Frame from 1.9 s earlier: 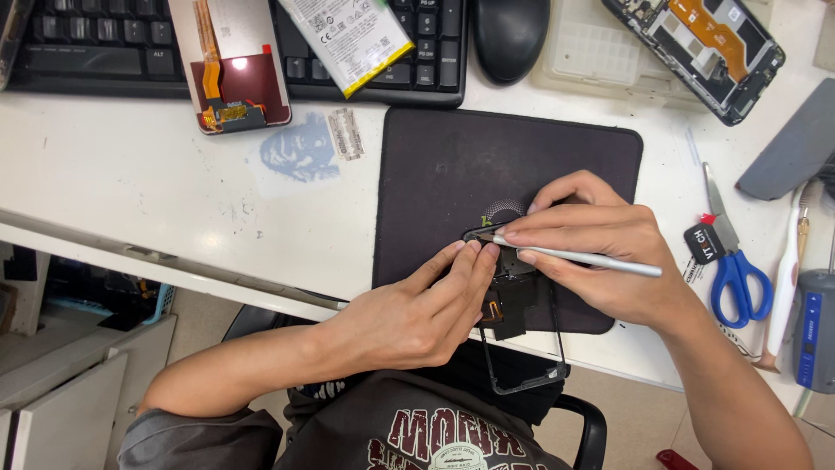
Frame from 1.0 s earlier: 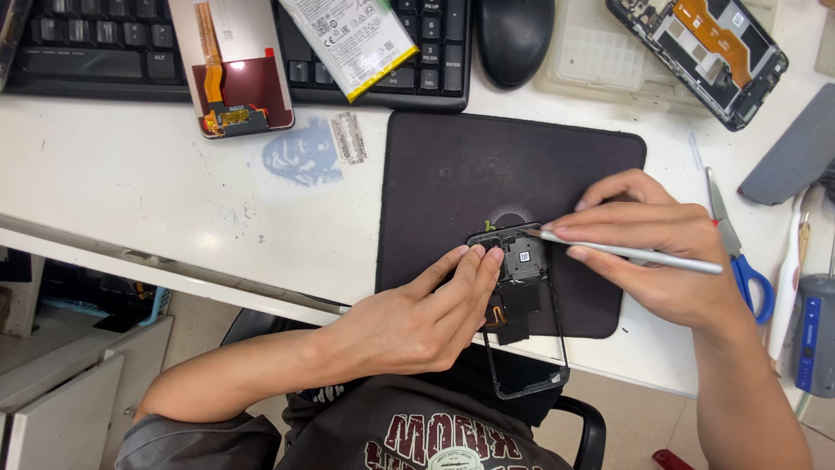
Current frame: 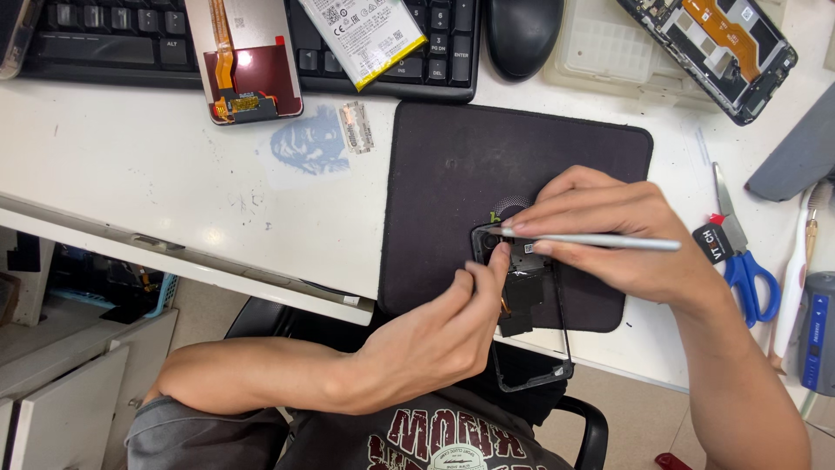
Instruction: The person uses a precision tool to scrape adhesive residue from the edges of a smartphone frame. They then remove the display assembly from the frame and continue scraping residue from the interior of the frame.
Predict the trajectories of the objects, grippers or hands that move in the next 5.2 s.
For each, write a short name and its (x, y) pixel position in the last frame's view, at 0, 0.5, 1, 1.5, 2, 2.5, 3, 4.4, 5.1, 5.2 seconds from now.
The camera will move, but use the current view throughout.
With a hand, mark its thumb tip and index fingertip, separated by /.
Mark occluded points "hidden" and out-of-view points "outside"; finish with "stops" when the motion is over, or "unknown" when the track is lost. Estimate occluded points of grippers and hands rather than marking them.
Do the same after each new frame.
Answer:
silver precision knife: (583, 239) (615, 294) (637, 382) (652, 341) (632, 325) (651, 300) (659, 298) (615, 267) stops
black plastic phone frame: (522, 305) (536, 316) (511, 322) (480, 271) (483, 266) (479, 263) (475, 265) stops
left hand: (472, 304)/(481, 259) (532, 385)/(490, 300) (474, 364)/(519, 298) (532, 331)/(555, 269) (536, 317)/(555, 275) (530, 314)/(552, 272) (528, 315)/(550, 270) stops
right hand: (541, 254)/(526, 230) (577, 289)/(573, 260) (599, 357)/(608, 323) (637, 330)/(615, 273) (597, 293)/(603, 270) (604, 284)/(598, 260) (608, 279)/(602, 257) (570, 265)/(559, 243) stops

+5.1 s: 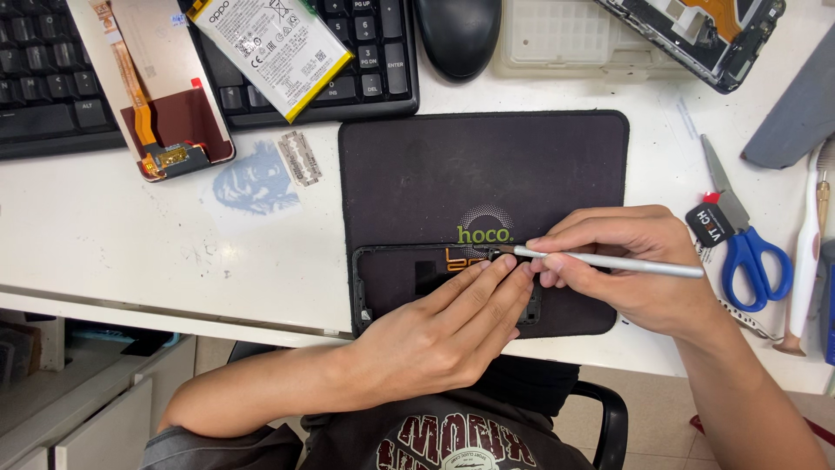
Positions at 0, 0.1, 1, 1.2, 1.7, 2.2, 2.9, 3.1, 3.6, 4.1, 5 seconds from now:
silver precision knife: (600, 261) (600, 261) (587, 262) (590, 260) (603, 265) (582, 276) (578, 273) (579, 273) (579, 275) (570, 283) (552, 291)
left hand: (512, 332)/(522, 282) (510, 333)/(521, 284) (510, 332)/(520, 283) (510, 334)/(520, 284) (509, 335)/(519, 284) (506, 330)/(522, 287) (452, 338)/(426, 247) stops
right hand: (555, 264)/(538, 244) (553, 265)/(537, 243) (543, 270)/(526, 250) (541, 264)/(524, 244) (558, 270)/(544, 250) (536, 273)/(524, 255) (530, 272)/(518, 249) (531, 272)/(521, 248) (530, 277)/(519, 253) (523, 281)/(514, 258) (505, 284)/(499, 259)

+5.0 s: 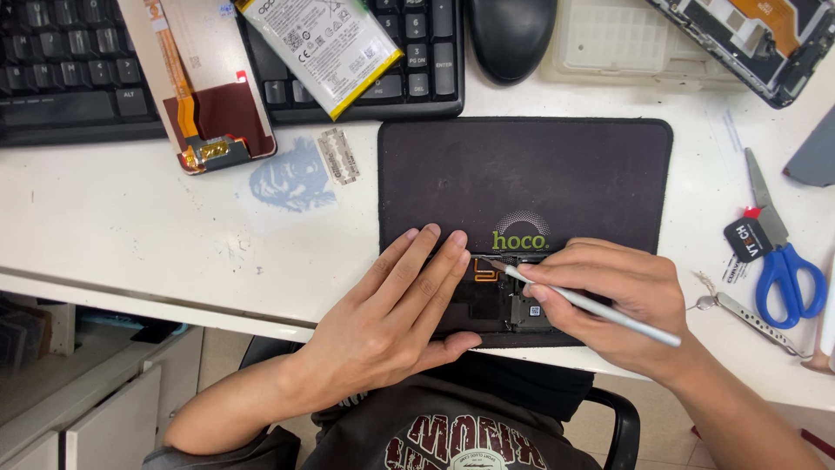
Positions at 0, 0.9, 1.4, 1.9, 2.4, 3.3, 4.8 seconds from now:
silver precision knife: (584, 302) (587, 298) (587, 282) (570, 290) (568, 290) (513, 279) (786, 348)
black plastic phone frame: (475, 292) (469, 303) (468, 297) (467, 294) (463, 297) (450, 304) (505, 329)
left hand: (474, 343)/(454, 254) (433, 351)/(399, 262) (430, 344)/(399, 260) (429, 342)/(399, 259) (426, 344)/(393, 257) (428, 344)/(335, 239) (458, 369)/(465, 294)
right hand: (535, 292)/(530, 266) (536, 288)/(525, 264) (531, 277)/(520, 256) (516, 284)/(507, 261) (507, 284)/(498, 257) (461, 281)/(448, 255) (780, 319)/(815, 303)

